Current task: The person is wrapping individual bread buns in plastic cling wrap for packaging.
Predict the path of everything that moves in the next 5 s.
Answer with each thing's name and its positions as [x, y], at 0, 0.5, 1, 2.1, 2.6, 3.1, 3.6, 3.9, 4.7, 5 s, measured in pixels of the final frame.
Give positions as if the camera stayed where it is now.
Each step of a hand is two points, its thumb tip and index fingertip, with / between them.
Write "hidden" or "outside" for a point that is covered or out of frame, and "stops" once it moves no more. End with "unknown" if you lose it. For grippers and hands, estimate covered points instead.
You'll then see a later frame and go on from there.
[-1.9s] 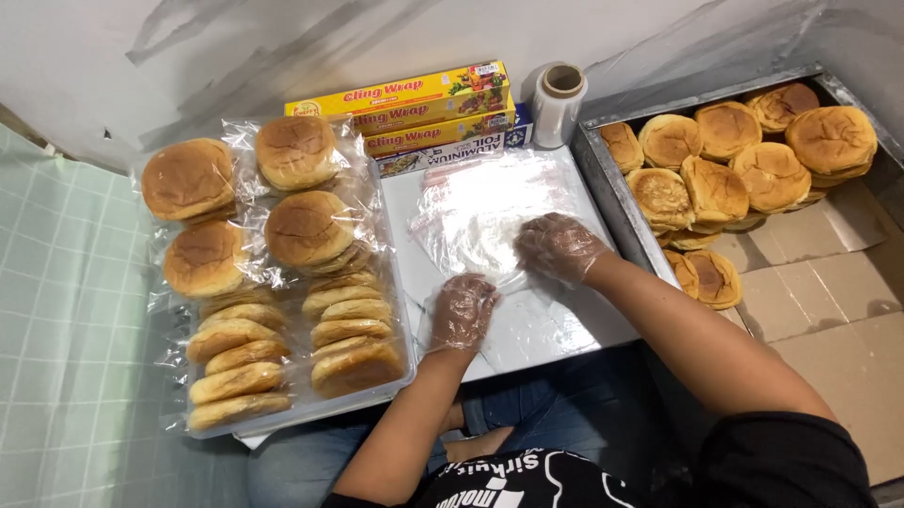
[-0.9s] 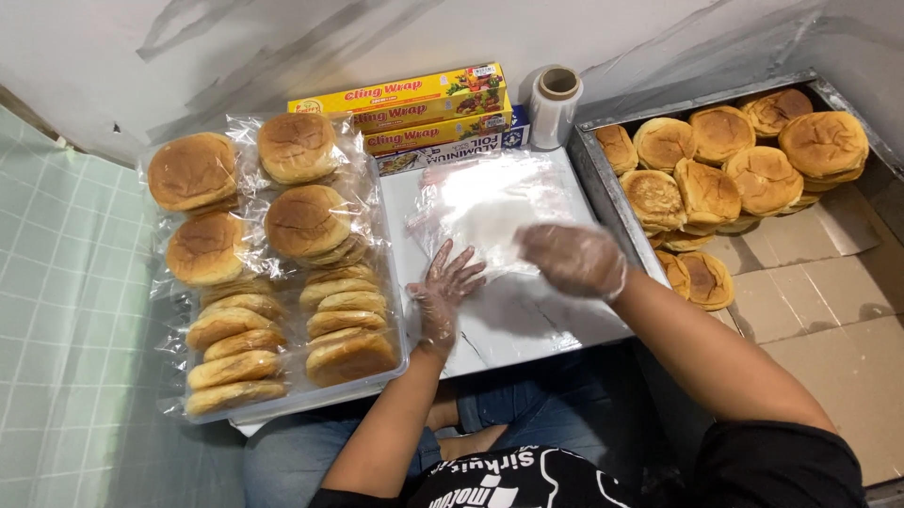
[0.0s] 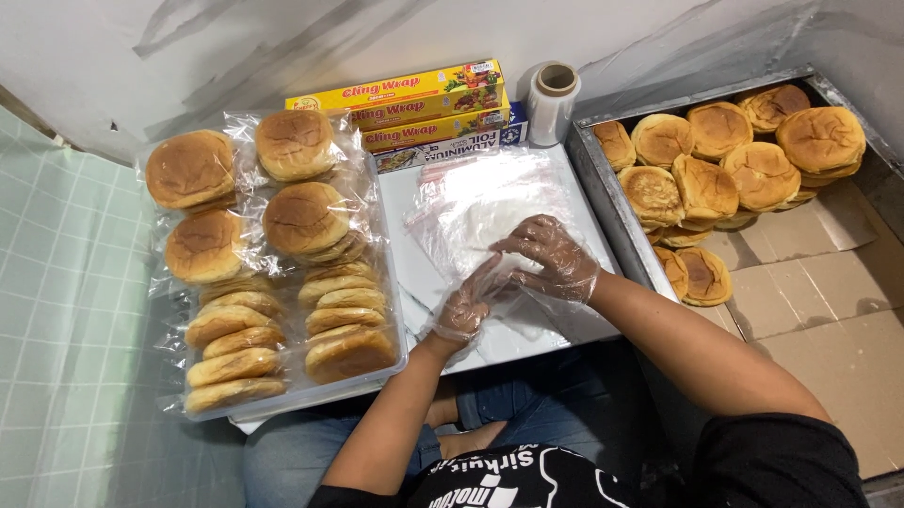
clear plastic wrapper: [508, 279] [508, 288] [519, 313] [502, 335] [512, 325] [518, 319] [522, 314] [519, 322] [505, 248] [493, 238]
left hand: [494, 307]/[490, 251] [486, 273]/[484, 261] [490, 278]/[490, 265] [481, 280]/[480, 288] [485, 284]/[485, 297] [476, 280]/[475, 279] [480, 293]/[478, 290] [482, 274]/[484, 257] [473, 281]/[465, 235] [457, 272]/[438, 231]
right hand: [505, 274]/[493, 245] [501, 282]/[492, 230] [511, 265]/[507, 262] [529, 314]/[519, 302] [550, 311]/[522, 308] [545, 297]/[525, 287] [530, 282]/[517, 282] [524, 294]/[523, 315] [521, 241]/[510, 217] [534, 215]/[501, 226]

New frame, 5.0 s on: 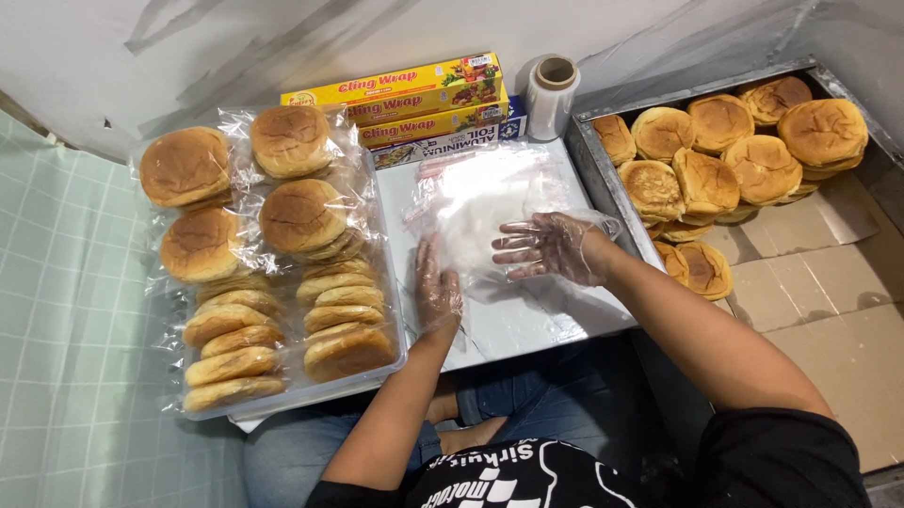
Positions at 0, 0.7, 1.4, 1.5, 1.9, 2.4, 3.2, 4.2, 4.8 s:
golden bread bun: [674, 264] [674, 264] [674, 264] [674, 264] [674, 264] [674, 264] [678, 275] [526, 279] [473, 237]
left hand: [454, 271]/[434, 230] [501, 287]/[471, 245] [500, 300]/[509, 259] [499, 296]/[516, 258] [500, 311]/[519, 270] [469, 282]/[475, 245] [465, 274]/[463, 243] [460, 275]/[456, 243] [495, 293]/[496, 252]
right hand: [531, 213]/[498, 224] [508, 261]/[471, 241] [504, 286]/[472, 274] [481, 294]/[453, 266] [506, 293]/[470, 255] [487, 300]/[475, 279] [655, 268]/[667, 270] [548, 265]/[531, 246] [501, 261]/[493, 239]

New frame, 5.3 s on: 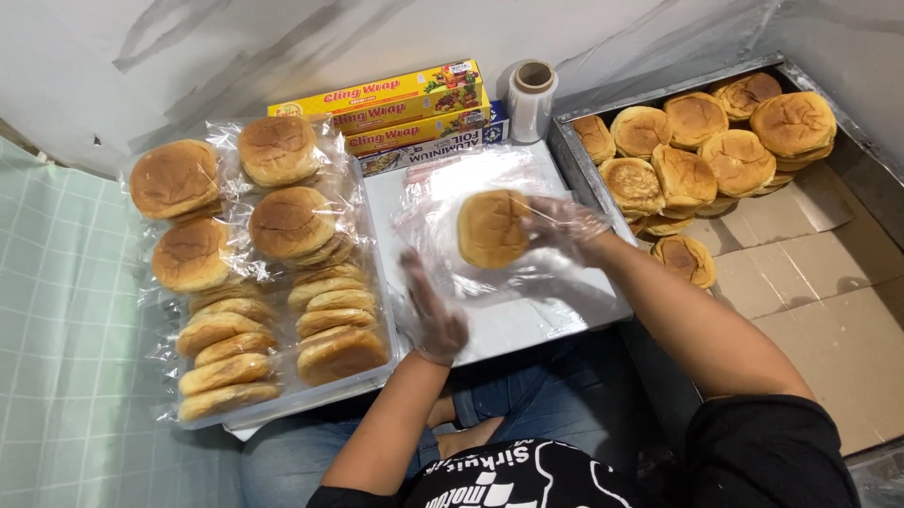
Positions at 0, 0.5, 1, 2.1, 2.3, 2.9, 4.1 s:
golden bread bun: [493, 229] [487, 274] [441, 263] [492, 281] [488, 268] [476, 244] [488, 277]
clear plastic wrapper: [487, 237] [489, 277] [457, 263] [488, 278] [485, 266] [479, 252] [487, 276]
left hand: [461, 316]/[419, 267] [465, 251]/[463, 243] [425, 266]/[408, 246] [450, 278]/[442, 257] [449, 269]/[452, 260] [452, 281]/[460, 274] [453, 296]/[457, 281]
right hand: [519, 219]/[508, 202] [515, 271]/[497, 252] [548, 179]/[547, 161] [500, 238]/[487, 238] [508, 224]/[500, 224] [509, 224]/[503, 220] [521, 250]/[524, 260]

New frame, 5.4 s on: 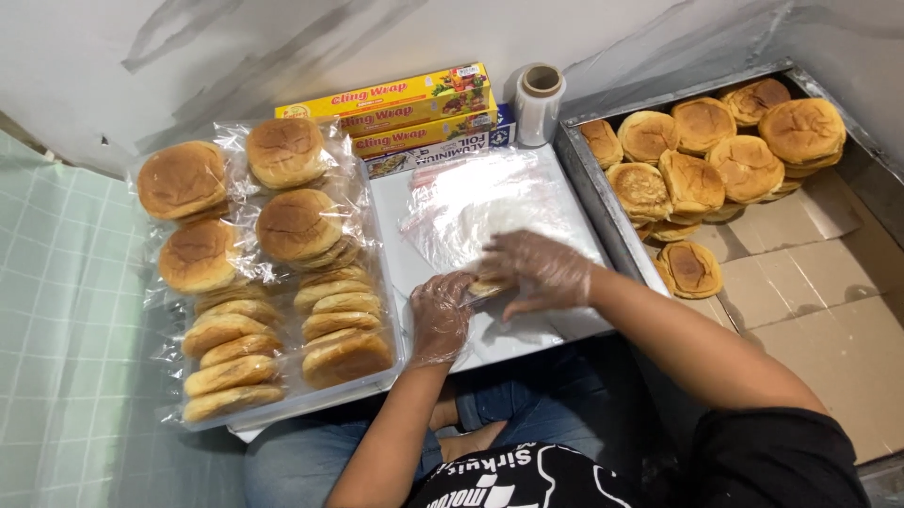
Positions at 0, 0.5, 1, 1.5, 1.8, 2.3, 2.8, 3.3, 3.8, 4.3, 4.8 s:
golden bread bun: [489, 278] [498, 255] [462, 310] [159, 352] [140, 289] [153, 269] [198, 242] stops
clear plastic wrapper: [486, 279] [495, 256] [460, 312] [160, 360] [145, 292] [155, 272] [200, 244] stops
left hand: [469, 301]/[472, 279] [460, 299]/[419, 254] [461, 290]/[456, 283] [144, 316]/[156, 315] [110, 280]/[100, 305] [188, 264]/[128, 259] [175, 275]/[109, 268] [194, 212]/[145, 183] [224, 166]/[184, 144] [217, 141]/[187, 89] [301, 135]/[272, 98]
right hand: [498, 320]/[474, 261] [504, 259]/[502, 243] [479, 291]/[471, 280] [515, 231]/[492, 209] [513, 228]/[494, 210] [509, 231]/[493, 218] [514, 221]/[502, 208] [526, 211]/[512, 199] stops

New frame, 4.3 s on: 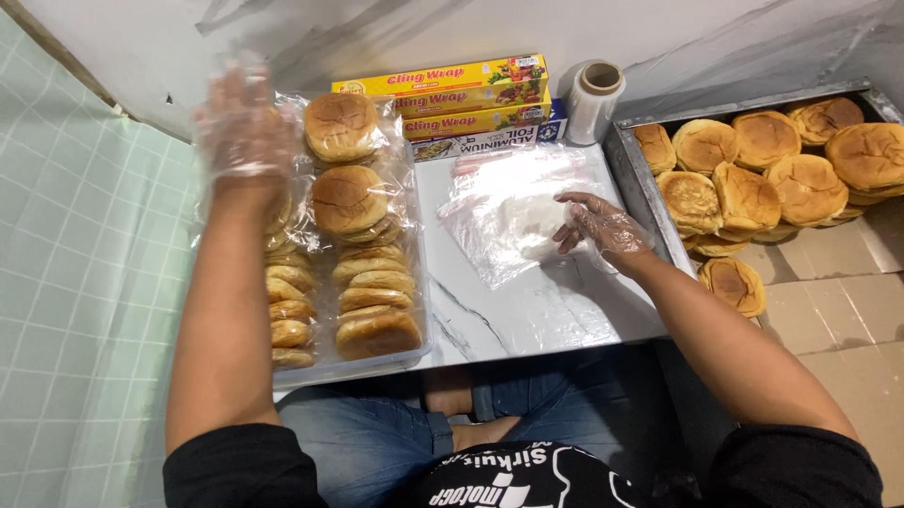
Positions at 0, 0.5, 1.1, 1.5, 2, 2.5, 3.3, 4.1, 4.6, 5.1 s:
clear plastic wrapper: hidden hidden hidden [513, 226] [515, 225] [519, 222] [525, 224] [521, 259] [532, 261] [534, 265]
left hand: [278, 111]/[255, 57] [355, 113]/[330, 73] [408, 206]/[369, 131] [531, 337]/[525, 287] [518, 283]/[504, 248] [519, 282]/[506, 253] [521, 281]/[507, 255] [492, 265]/[478, 234] [523, 288]/[521, 246] [514, 279]/[530, 254]
right hand: [572, 209]/[555, 199] [574, 206]/[557, 197] [560, 224]/[556, 207] [552, 240]/[550, 231] [576, 253]/[554, 228] [578, 249]/[554, 224] [575, 216]/[561, 206] [531, 294]/[514, 277] [529, 261]/[530, 239] [531, 265]/[530, 248]

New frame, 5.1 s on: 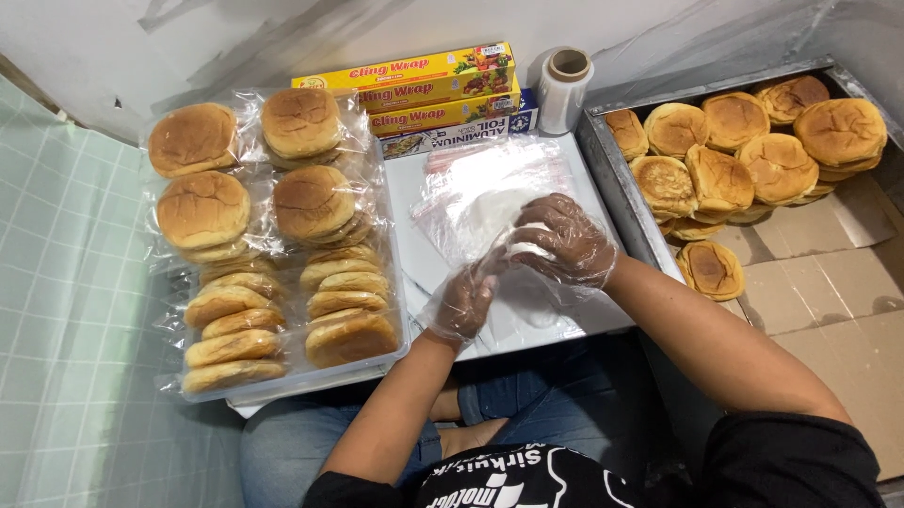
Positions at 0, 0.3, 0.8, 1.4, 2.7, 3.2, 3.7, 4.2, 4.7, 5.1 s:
clear plastic wrapper: [511, 257] [510, 259] [512, 260] [500, 228] [497, 210] [497, 224] stops
left hand: [493, 273]/[508, 246] [501, 265]/[508, 258] [496, 259]/[497, 255] [482, 253]/[453, 229] [477, 255]/[433, 225] [492, 267]/[498, 241] [505, 284]/[519, 266] [520, 288]/[525, 279] [525, 297]/[529, 291] [529, 311]/[533, 301]
right hand: [508, 257]/[505, 239] [511, 257]/[505, 224] [517, 246]/[506, 225] [528, 221]/[532, 188] [568, 181]/[543, 167] [533, 245]/[501, 213] [507, 274]/[477, 249] [499, 279]/[478, 242] [488, 302]/[479, 242] [492, 298]/[472, 248]

